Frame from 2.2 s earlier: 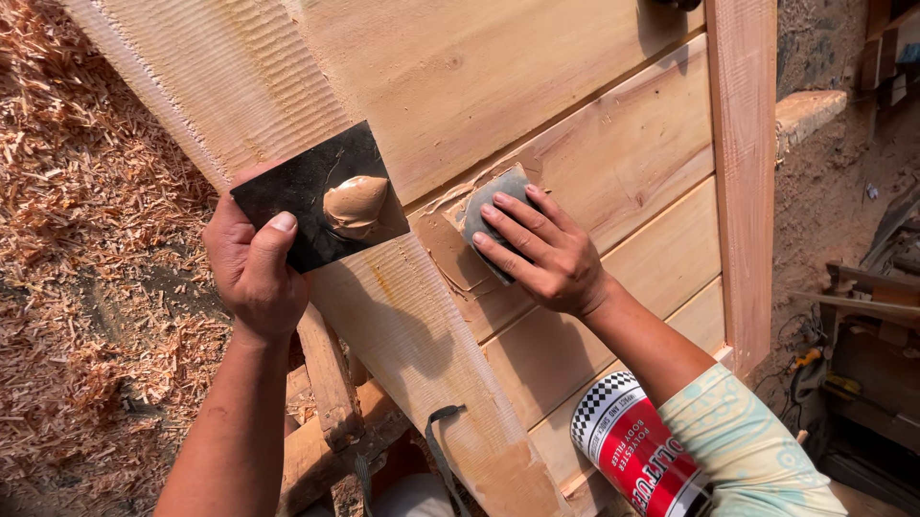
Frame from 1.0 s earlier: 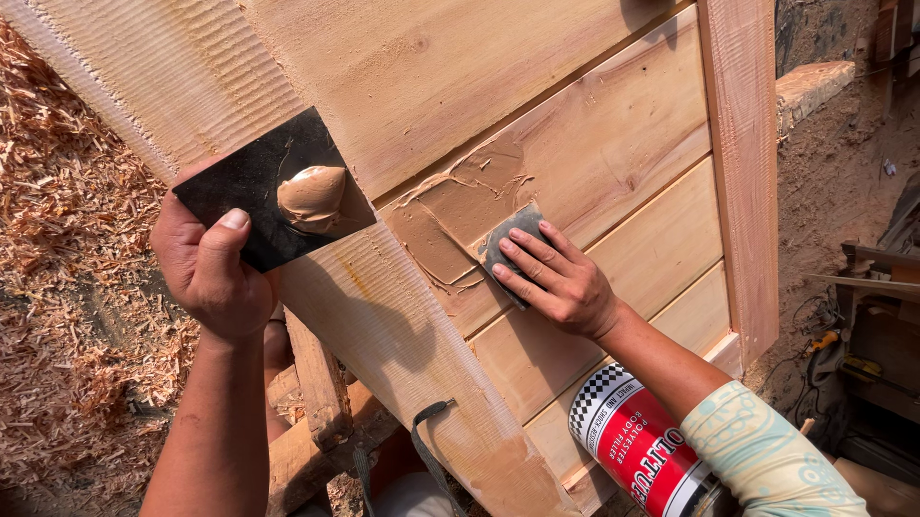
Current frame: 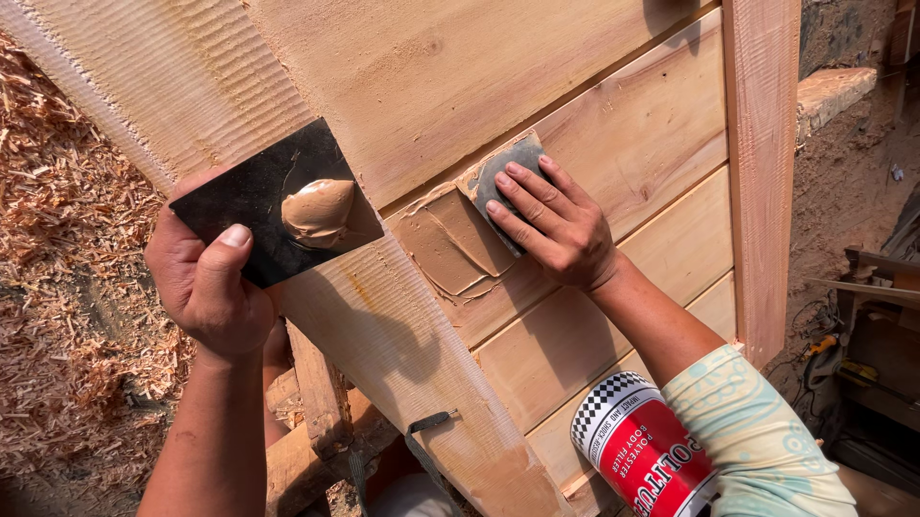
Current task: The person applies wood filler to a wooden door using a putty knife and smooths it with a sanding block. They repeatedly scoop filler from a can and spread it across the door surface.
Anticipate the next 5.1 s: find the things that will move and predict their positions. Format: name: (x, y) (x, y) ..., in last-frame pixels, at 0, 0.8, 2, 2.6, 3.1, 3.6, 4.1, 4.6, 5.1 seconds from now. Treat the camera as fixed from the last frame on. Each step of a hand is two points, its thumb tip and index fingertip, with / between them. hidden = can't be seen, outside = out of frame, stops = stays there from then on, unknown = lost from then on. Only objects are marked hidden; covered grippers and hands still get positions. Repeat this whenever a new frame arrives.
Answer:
small gray metal putty scraper: (509, 190) (516, 214) (488, 206) (494, 210) (506, 250) (527, 286) (457, 230) (470, 260) (493, 297)
left hand: (235, 239)/(242, 187) (237, 236)/(244, 185) (244, 242)/(252, 187) (242, 240)/(250, 184) (242, 240)/(250, 183) (240, 237)/(245, 181) (247, 238)/(258, 176) (244, 237)/(256, 181) (242, 236)/(253, 183)
right hand: (513, 222)/(493, 201) (519, 246)/(499, 224) (494, 240)/(472, 215) (496, 246)/(478, 224) (509, 282)/(490, 260) (528, 314)/(508, 293) (465, 261)/(442, 235) (475, 293)/(453, 267) (495, 329)/(476, 304)

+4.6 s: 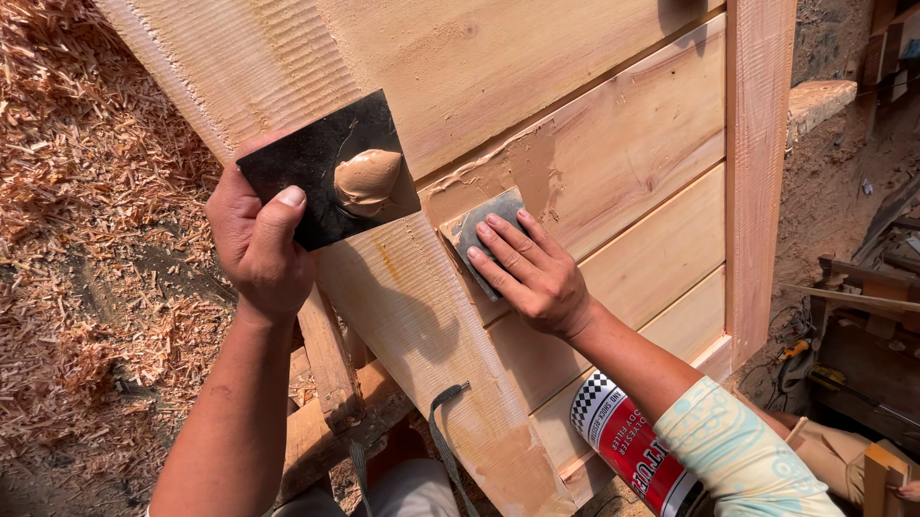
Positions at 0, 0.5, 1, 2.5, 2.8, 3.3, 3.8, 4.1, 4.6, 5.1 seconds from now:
large black metal plate with filler blob: (331, 171) (330, 169) (327, 168) (610, 348) (594, 329) (417, 198) (317, 139) stops
small gray metal putty scraper: (490, 240) (510, 277) (517, 293) (694, 423) (681, 420) (561, 279) (530, 172) (515, 191) (506, 207) (506, 231)
left hand: (288, 200)/(300, 148) (286, 199)/(297, 150) (284, 198)/(290, 147) (565, 340)/(588, 327) (551, 315)/(574, 310) (365, 199)/(381, 163) (269, 165)/(280, 127) stops
right hand: (494, 271)/(474, 246) (511, 308)/(493, 284) (521, 327)/(500, 299) (682, 462)/(723, 446) (662, 438)/(693, 415) (570, 297)/(568, 268) (542, 195)/(523, 169) (526, 216)/(502, 187) (511, 234)/(491, 207) (513, 260)/(491, 233)

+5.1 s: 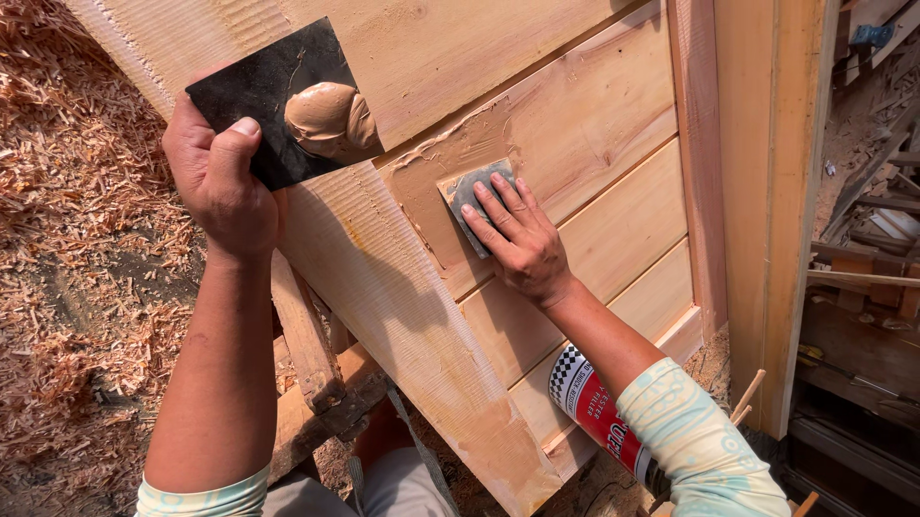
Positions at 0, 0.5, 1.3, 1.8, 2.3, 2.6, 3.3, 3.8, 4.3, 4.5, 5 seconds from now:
large black metal plate with filler blob: (287, 105) (286, 105) (304, 115) (298, 114) (290, 112) (290, 112) (292, 112) (297, 114) (432, 133) (346, 71) (324, 82)
small gray metal putty scraper: (482, 204) (491, 236) (449, 202) (450, 220) (469, 258) (483, 278) (504, 148) (522, 136) (516, 180) (502, 186) (500, 162)
left hand: (243, 128)/(249, 89) (242, 130)/(250, 87) (262, 135)/(270, 89) (254, 134)/(265, 88) (248, 135)/(256, 90) (245, 134)/(256, 99) (249, 131)/(253, 85) (263, 132)/(275, 95) (401, 125)/(416, 110) (317, 84)/(325, 53) (284, 105)/(289, 66)
right hand: (490, 232)/(467, 207) (499, 265)/(476, 240) (470, 229)/(438, 200) (462, 255)/(430, 227) (476, 295)/(451, 269) (497, 314)/(468, 288) (517, 171)/(497, 145) (533, 159)/(518, 129) (524, 207)/(507, 184) (518, 215)/(495, 194) (507, 193)/(487, 170)

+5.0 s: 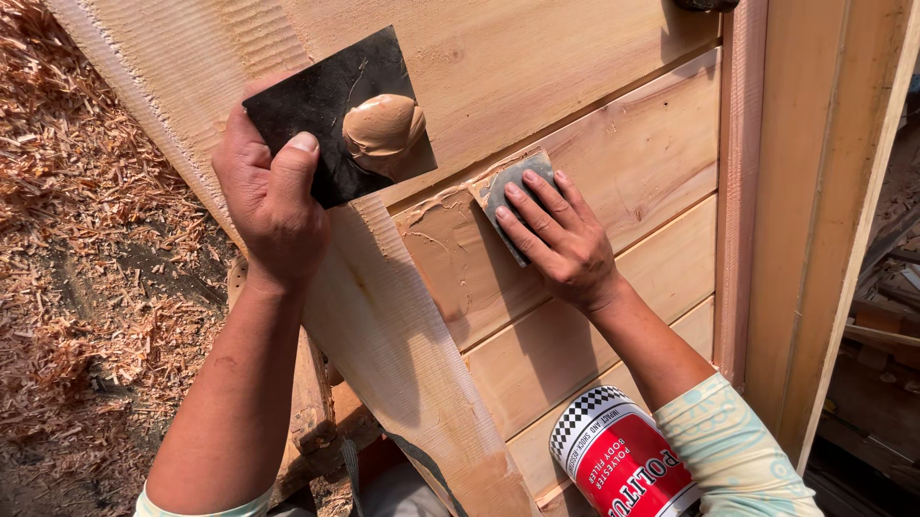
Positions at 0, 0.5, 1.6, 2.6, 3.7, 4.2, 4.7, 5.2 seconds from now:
small gray metal putty scraper: (516, 201) (512, 201) (517, 234) (528, 228) (490, 236) (489, 259) (496, 299) (507, 323)
left hand: (303, 139)/(311, 100) (303, 143)/(312, 101) (298, 142)/(305, 99) (311, 145)/(322, 94) (310, 145)/(321, 101) (305, 140)/(314, 91) (304, 131)/(317, 91) (307, 127)/(317, 81)
right hand: (520, 232)/(502, 208) (514, 234)/(496, 210) (521, 265)/(502, 240) (540, 253)/(519, 222) (492, 264)/(472, 235) (493, 291)/(474, 264) (501, 336)/(481, 303) (515, 362)/(489, 329)

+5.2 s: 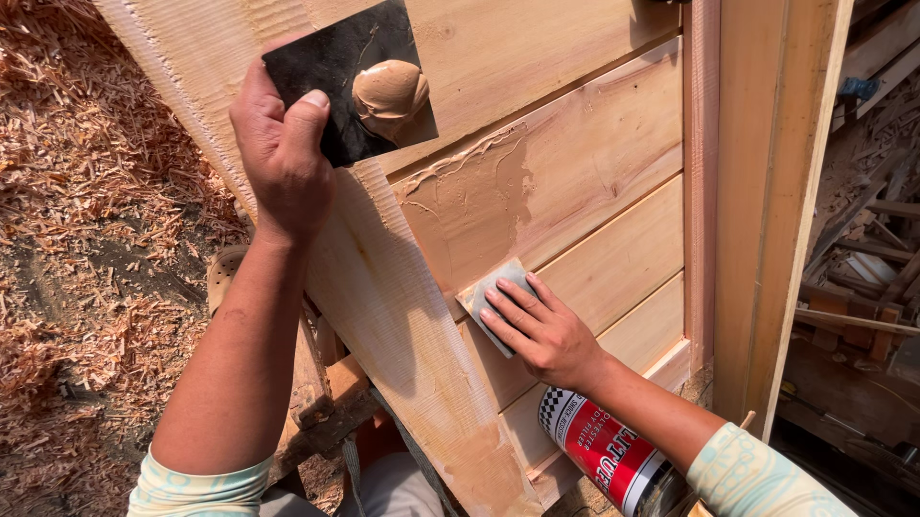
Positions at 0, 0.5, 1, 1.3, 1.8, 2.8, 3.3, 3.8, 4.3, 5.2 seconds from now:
large black metal plate with filler blob: (354, 83) (371, 82) (371, 87) (366, 89) (358, 71) outside outside (367, 408) outside hidden
small gray metal putty scraper: (502, 303) (476, 220) (468, 238) (475, 262) (493, 294) outside outside (459, 430) (572, 155) hidden
left hand: (317, 99)/(327, 56) (335, 95)/(347, 42) (337, 100)/(347, 51) (333, 100)/(346, 52) (322, 77)/(333, 40) outside outside (248, 383)/(346, 320) outside unknown
right hand: (511, 341)/(485, 309) (491, 244)/(465, 216) (479, 265)/(456, 237) (487, 295)/(462, 266) (506, 330)/(481, 296) outside outside (461, 449)/(471, 430) (587, 181)/(601, 140) unknown

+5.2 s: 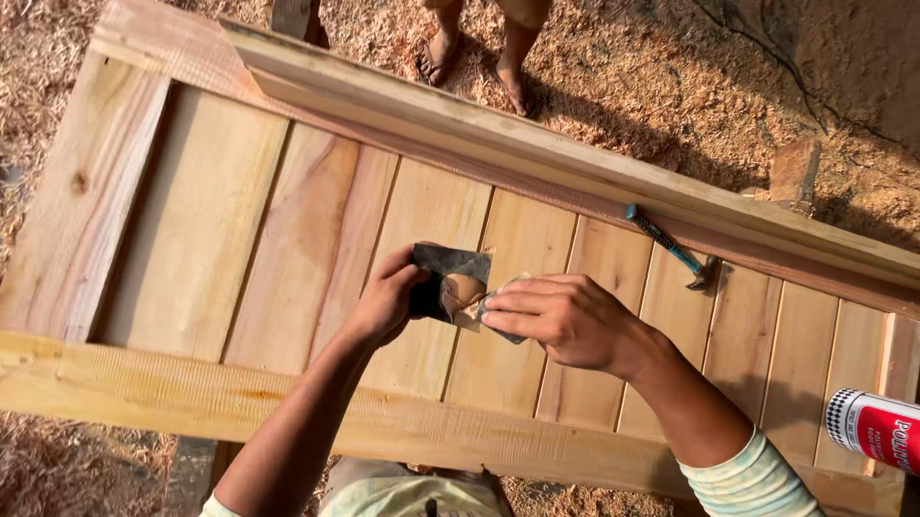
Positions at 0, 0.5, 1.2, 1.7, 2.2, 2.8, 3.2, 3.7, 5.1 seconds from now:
large black metal plate with filler blob: (448, 284) (333, 226) (250, 298) (267, 309) (260, 316) (258, 307) (253, 301) (254, 297) (379, 296)
small gray metal putty scraper: (505, 309) (400, 272) (310, 213) (318, 224) (320, 242) (338, 241) (347, 230) (370, 232) (461, 350)
left hand: (425, 258)/(441, 245) (310, 235)/(314, 214) (228, 309)/(234, 291) (244, 322)/(251, 304) (239, 328)/(244, 309) (234, 321)/(240, 301) (229, 315)/(235, 297) (231, 310)/(235, 290) (344, 310)/(351, 296)
right hand: (528, 316)/(485, 311) (439, 274)/(406, 268) (336, 221)/(315, 205) (337, 227)/(317, 214) (336, 249)/(312, 228) (348, 252)/(321, 234) (367, 235)/(342, 216) (372, 246)/(354, 225) (482, 367)/(472, 330)

